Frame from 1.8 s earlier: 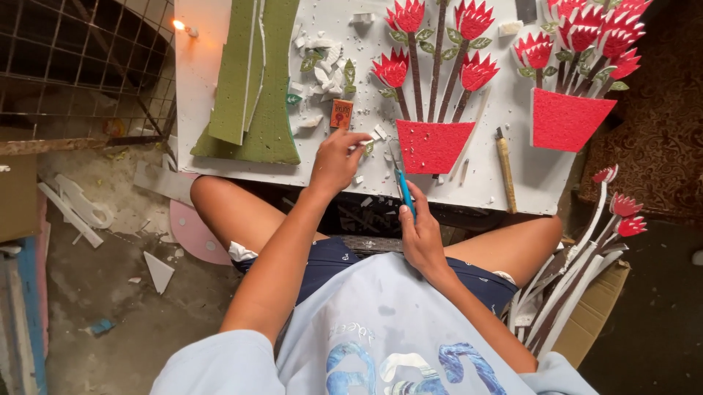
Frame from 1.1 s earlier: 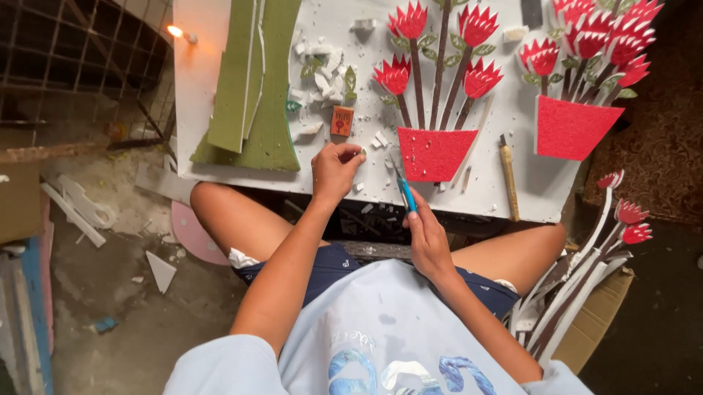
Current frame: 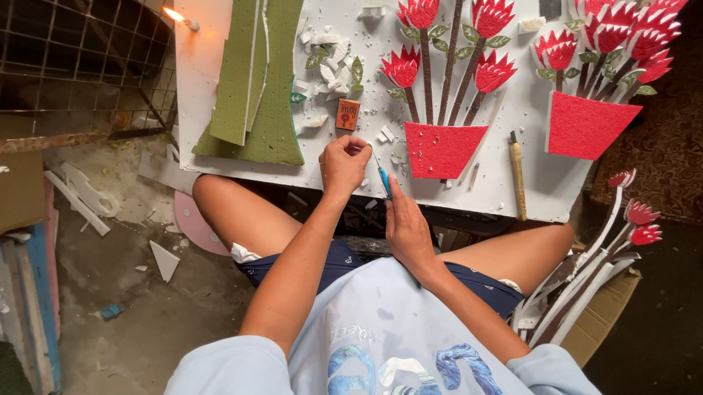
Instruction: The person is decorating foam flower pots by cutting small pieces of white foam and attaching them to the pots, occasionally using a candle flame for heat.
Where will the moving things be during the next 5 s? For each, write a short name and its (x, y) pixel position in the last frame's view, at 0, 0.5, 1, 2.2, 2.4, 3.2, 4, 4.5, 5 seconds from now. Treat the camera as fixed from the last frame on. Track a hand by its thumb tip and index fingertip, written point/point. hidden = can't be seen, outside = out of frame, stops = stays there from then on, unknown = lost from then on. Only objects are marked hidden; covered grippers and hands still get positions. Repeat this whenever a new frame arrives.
blue utility knife: (384, 182) (387, 177) (385, 174) (513, 178) (506, 169) hidden (508, 144) stops
small green foam leaf: (368, 145) (369, 145) (368, 146) (377, 148) (378, 147) (372, 143) hidden hidden (380, 132)
short glue stick: (473, 177) (473, 177) (473, 177) (473, 177) (473, 177) (471, 125) (308, 52) (195, 1) (417, 51)
left hand: (369, 153)/(366, 149) (368, 152)/(367, 148) (366, 152)/(364, 147) (378, 148)/(375, 140) (378, 147)/(373, 141) (376, 152)/(370, 139) (366, 152)/(362, 146) (367, 159)/(365, 152) (380, 138)/(378, 129)
right hand: (389, 204)/(390, 176) (394, 203)/(392, 174) (392, 199)/(389, 170) (507, 196)/(523, 176) (499, 185)/(516, 164) (458, 131)/(465, 133) (195, 4)/(219, 23) (215, 6)/(220, 12) (429, 61)/(429, 47)

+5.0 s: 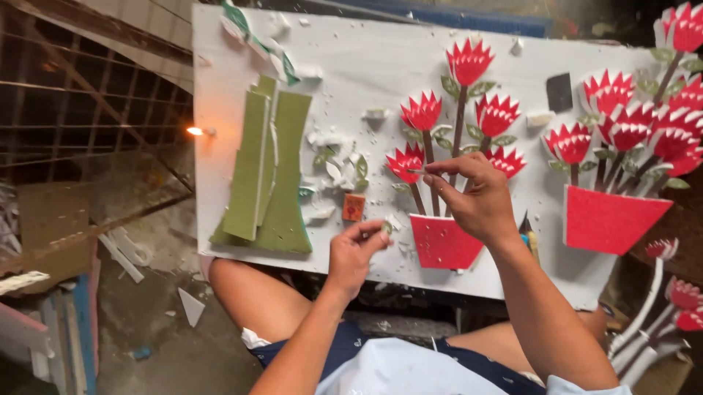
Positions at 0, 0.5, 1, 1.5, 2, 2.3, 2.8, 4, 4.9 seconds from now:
small green foam leaf: (387, 227) (407, 196) (414, 202) (408, 201) (440, 215) (437, 212) (425, 179) (418, 181) (420, 181)
short glue stick: (416, 171) (424, 191) (427, 197) (532, 197) (524, 200) stops
left hand: (386, 234)/(384, 223) (406, 205)/(404, 193) (412, 210)/(413, 198) (409, 210)/(407, 198) (442, 224)/(436, 215) (443, 221)/(433, 213) (422, 203)/(406, 203) (417, 197)/(405, 194) (417, 198)/(405, 195)
right hand: (430, 178)/(428, 168) (435, 195)/(430, 185) (442, 202)/(434, 200) (540, 205)/(542, 206) (470, 228)/(481, 211) (442, 227)/(443, 209) (433, 178)/(426, 173) (431, 177)/(428, 179) (431, 186)/(424, 177)

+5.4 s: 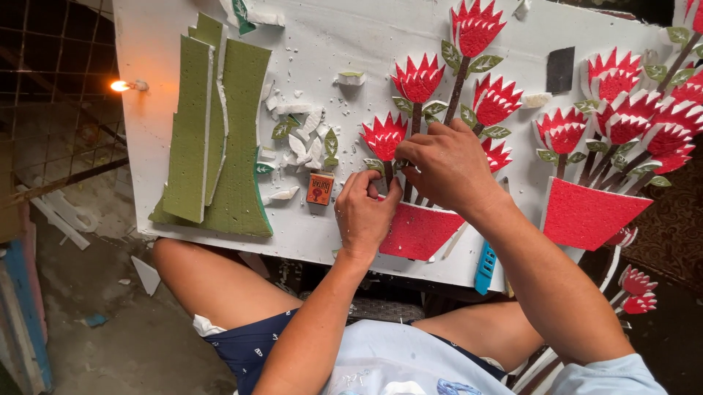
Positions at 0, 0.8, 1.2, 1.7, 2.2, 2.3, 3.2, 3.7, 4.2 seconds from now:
left hand: (394, 182)/(381, 179) (397, 178)/(382, 179) (396, 179)/(382, 181) (398, 179)/(384, 181) (400, 176)/(385, 181) (399, 177)/(384, 182) (395, 168)/(386, 179) (398, 172)/(385, 190) (355, 208)/(355, 211)
right hand: (412, 171)/(405, 159) (414, 169)/(405, 161) (410, 171)/(406, 164) (408, 171)/(405, 163) (484, 217)/(484, 209) (495, 240)/(494, 233) (455, 284)/(451, 278) (449, 266)/(446, 265) (455, 264)/(446, 274)

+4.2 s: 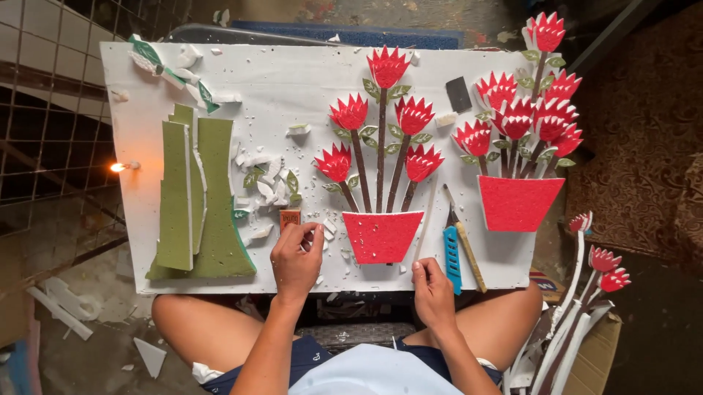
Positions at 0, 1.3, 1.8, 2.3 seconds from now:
small green foam leaf: (250, 179) (250, 179) (249, 161) (257, 168)
left hand: (318, 228)/(319, 231) (252, 189)/(250, 175) (252, 164)/(255, 154) (244, 177)/(252, 162)

